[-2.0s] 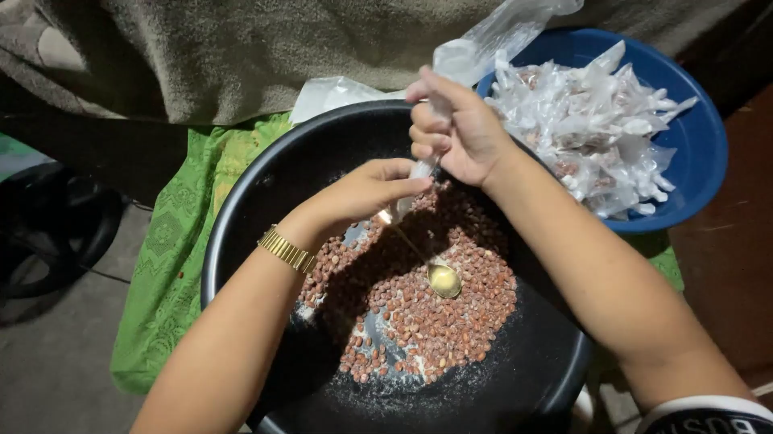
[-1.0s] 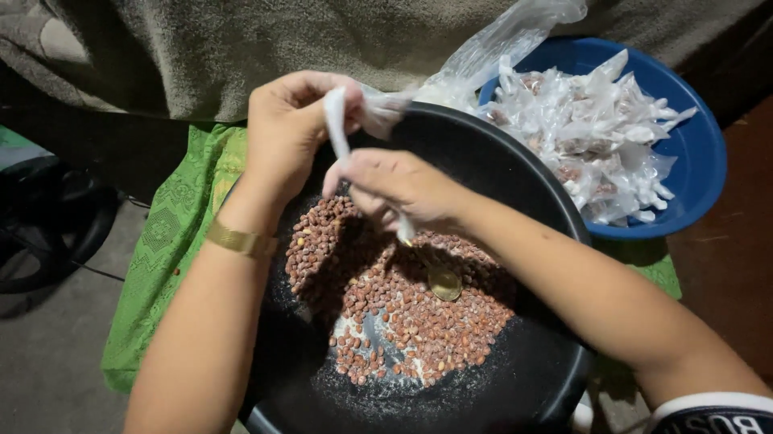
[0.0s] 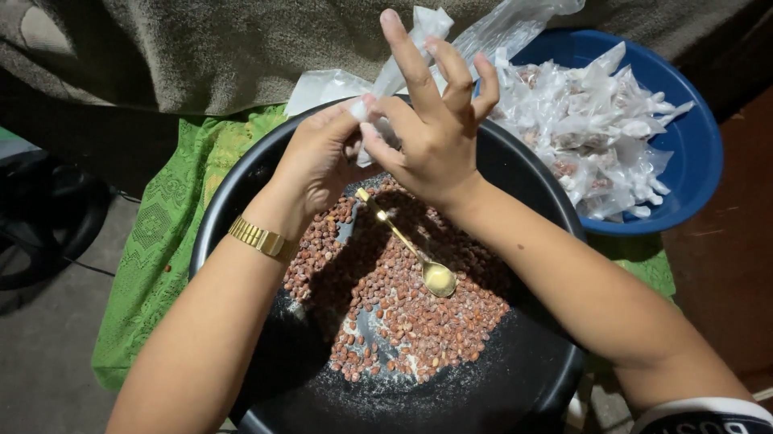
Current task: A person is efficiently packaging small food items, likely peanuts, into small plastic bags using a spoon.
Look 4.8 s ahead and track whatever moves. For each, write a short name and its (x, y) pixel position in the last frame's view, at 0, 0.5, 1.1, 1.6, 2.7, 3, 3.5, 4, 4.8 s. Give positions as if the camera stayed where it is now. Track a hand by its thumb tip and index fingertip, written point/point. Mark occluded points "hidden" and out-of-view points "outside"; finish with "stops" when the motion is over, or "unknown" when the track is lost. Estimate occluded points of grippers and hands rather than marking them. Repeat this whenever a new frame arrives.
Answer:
small clear plastic bag: (374, 111) (379, 96) (368, 96) (377, 102) hidden hidden hidden hidden hidden
small clear plastic bag: hidden hidden hidden hidden hidden (357, 82) (398, 95) (329, 129) (363, 132)
left hand: (373, 97)/(378, 111) (385, 110)/(386, 109) (383, 110)/(377, 111) (393, 127)/(376, 122) (340, 164)/(314, 108) (343, 163)/(317, 109) (369, 103)/(371, 90) (305, 69)/(303, 41) (262, 38)/(252, 21)
right hand: (366, 103)/(384, 116) (393, 96)/(395, 98) (387, 109)/(385, 112) (381, 102)/(381, 104) (366, 89)/(365, 88) (369, 74)/(367, 68) (410, 74)/(437, 11) (363, 195)/(350, 167) (432, 70)/(431, 65)

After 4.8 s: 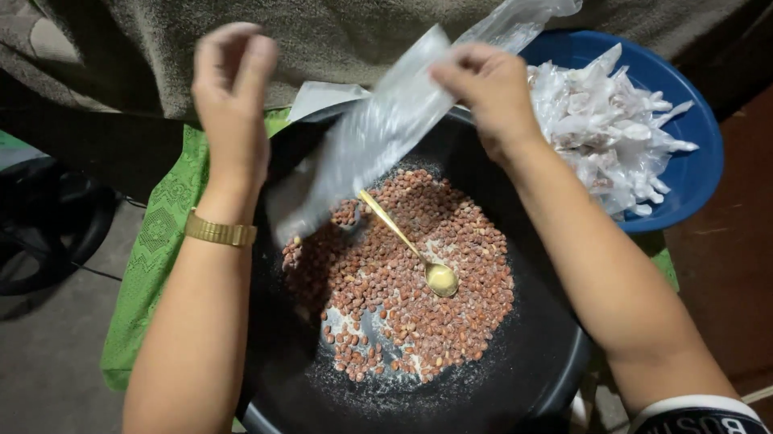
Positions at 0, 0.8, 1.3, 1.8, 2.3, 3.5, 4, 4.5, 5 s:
gold long-handled spoon: (408, 244) (408, 244) (406, 217) (433, 186) (424, 308) (390, 304) (467, 236) (427, 152) (420, 131)
small clear plastic bag: (366, 135) (322, 139) (315, 140) (311, 128) (305, 128) (303, 130) (305, 135) (306, 133) (322, 145)
left hand: (267, 45)/(257, 29) (345, 97)/(305, 138) (326, 82)/(300, 129) (314, 70)/(286, 119) (307, 69)/(286, 116) (306, 71)/(285, 118) (308, 75)/(285, 119) (309, 71)/(288, 114) (324, 105)/(325, 87)
right hand: (433, 73)/(432, 69) (385, 201)/(390, 211) (383, 170)/(371, 168) (390, 132)/(403, 154) (373, 289)/(405, 296) (347, 265)/(359, 277) (415, 198)/(445, 212) (429, 83)/(431, 109) (426, 92)/(418, 107)

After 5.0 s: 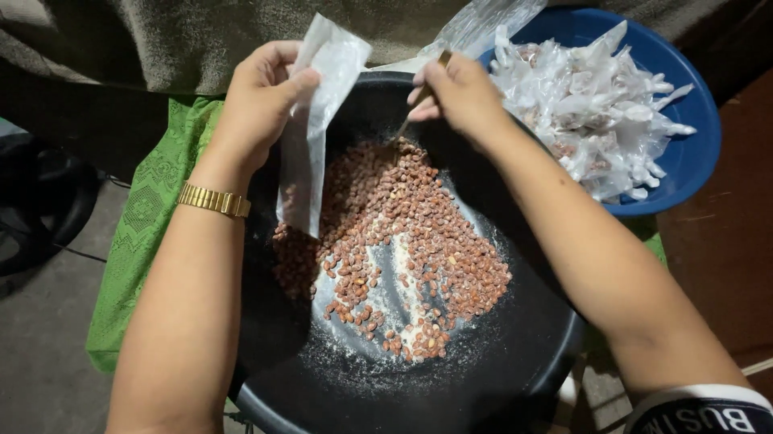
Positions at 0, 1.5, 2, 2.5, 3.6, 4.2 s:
gold long-handled spoon: (417, 106) (443, 53) (410, 120) (422, 98) (479, 28) (446, 41)
small clear plastic bag: (314, 121) (329, 154) (319, 146) (303, 132) (321, 144) (333, 167)
left hand: (317, 78)/(318, 58) (360, 98)/(336, 130) (349, 84)/(318, 118) (325, 61)/(287, 98) (342, 76)/(359, 104) (355, 85)/(345, 125)
right hand: (423, 67)/(415, 83) outside (420, 54)/(414, 58) (460, 43)/(456, 50) outside outside

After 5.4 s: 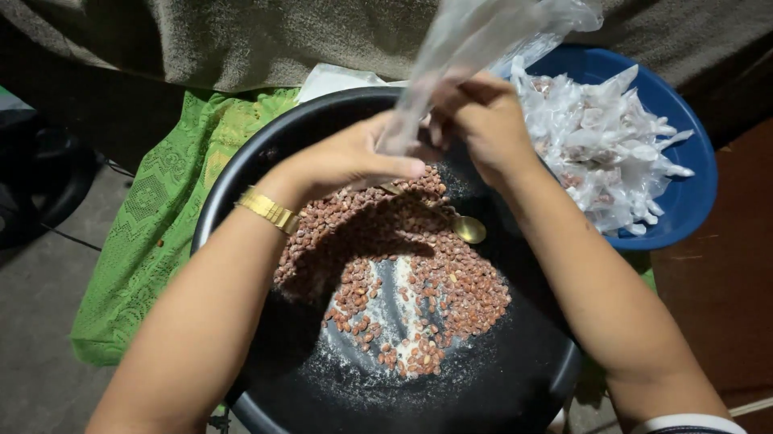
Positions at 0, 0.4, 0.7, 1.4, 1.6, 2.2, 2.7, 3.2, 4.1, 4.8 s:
small clear plastic bag: (413, 102) (449, 117) (421, 122) (389, 123) (392, 113) (391, 124) (391, 115) (404, 107) (409, 96) (694, 130)
left hand: (423, 176)/(432, 136) (431, 137)/(431, 160) (399, 143)/(387, 162) (372, 116)/(388, 108) (399, 88)/(399, 78) (396, 105)/(399, 99) (400, 110)/(404, 103) (405, 104)/(416, 109) (420, 140)/(400, 146) (402, 143)/(385, 90)
right hand: (431, 90)/(428, 99) (490, 61)/(488, 62) (471, 105)/(493, 2) (379, 145)/(382, 155) (372, 148)/(346, 167) (382, 127)/(388, 109) (404, 103)/(404, 108) (417, 99)/(420, 99) (441, 76)/(439, 78) (650, 16)/(737, 1)

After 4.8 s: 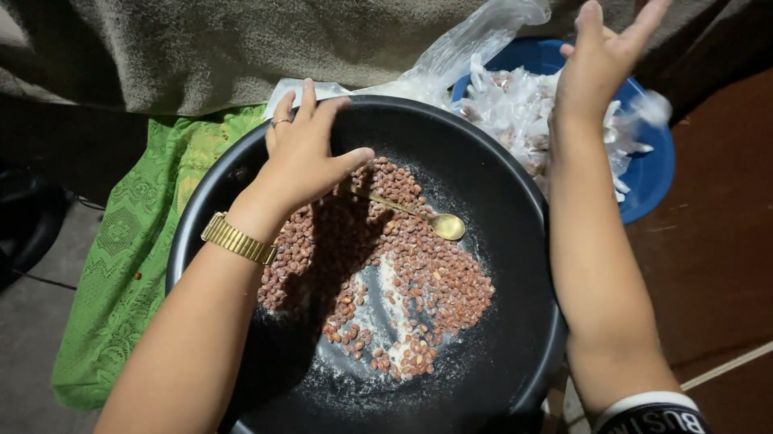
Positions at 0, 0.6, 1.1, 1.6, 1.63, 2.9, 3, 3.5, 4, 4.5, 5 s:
gold long-handled spoon: (405, 209) (405, 209) (405, 209) (405, 209) (405, 209) (406, 216) (401, 211) (400, 131) (377, 150) (452, 71) (451, 71)
small clear plastic bag: hidden hidden (363, 78) (379, 30) (379, 22) (300, 137) (302, 140) (294, 140) (286, 132) (289, 138) (312, 151)
left hand: (371, 152)/(349, 102) (341, 172)/(294, 108) (343, 160)/(302, 128) (345, 165)/(308, 122) (345, 166)/(309, 123) (327, 93)/(313, 97) (326, 89)/(320, 114) (321, 86)/(306, 98) (310, 86)/(309, 103) (310, 86)/(294, 135) (335, 112)/(329, 146)
right hand: (594, 8)/outside (361, 98)/(362, 100) (391, 72)/(384, 59) (398, 34)/(398, 29) (399, 32)/(400, 26) (364, 201)/(388, 205) (370, 205)/(386, 204) (410, 79)/(403, 88) (402, 100)/(402, 101) (497, 40)/(499, 47) (521, 24)/(509, 11)

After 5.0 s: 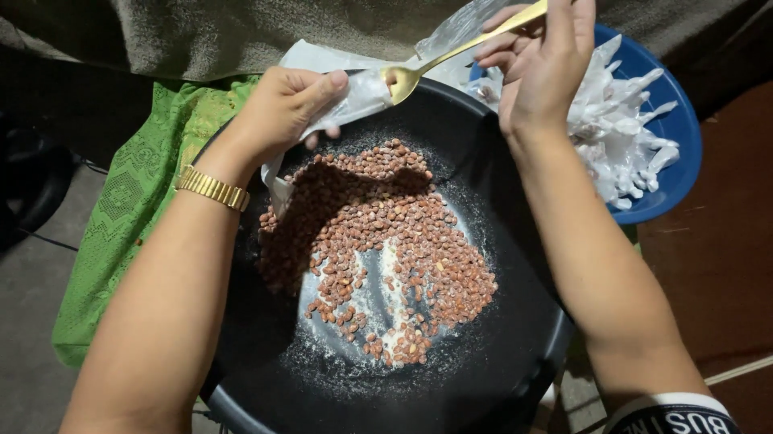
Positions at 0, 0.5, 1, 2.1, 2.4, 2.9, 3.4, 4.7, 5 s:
gold long-handled spoon: (473, 42) (431, 87) (384, 134) (470, 24) (433, 142) (406, 200) stops
small clear plastic bag: (320, 121) (306, 124) (290, 120) (302, 149) (323, 142) (360, 128) (400, 95) (382, 108) (371, 112)
left hand: (347, 80)/(338, 116) (341, 63)/(331, 98) (325, 50)/(283, 96) (349, 67)/(352, 104) (345, 59)/(355, 92) (389, 104)/(385, 23) (395, 133)/(389, 152) (372, 90)/(376, 98) (376, 103)/(384, 91)
right hand: outside (478, 12)/(460, 38) (413, 77)/(408, 81) outside (418, 83)/(414, 72) (378, 109)/(379, 119) (406, 92)/(428, 96) (356, 132)/(349, 129) (397, 81)/(384, 77)

